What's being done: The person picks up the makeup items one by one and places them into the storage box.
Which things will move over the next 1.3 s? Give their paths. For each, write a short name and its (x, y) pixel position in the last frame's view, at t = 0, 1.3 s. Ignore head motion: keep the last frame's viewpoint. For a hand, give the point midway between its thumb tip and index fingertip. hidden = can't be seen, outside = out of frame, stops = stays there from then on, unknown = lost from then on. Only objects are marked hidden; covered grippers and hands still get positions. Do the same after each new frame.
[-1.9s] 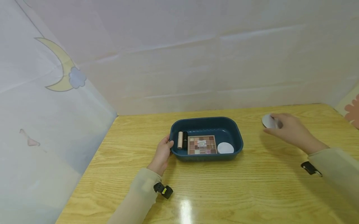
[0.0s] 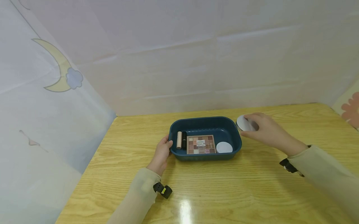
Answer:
round grey-white compact case: (245, 124) (228, 124)
right hand: (246, 125) (229, 125)

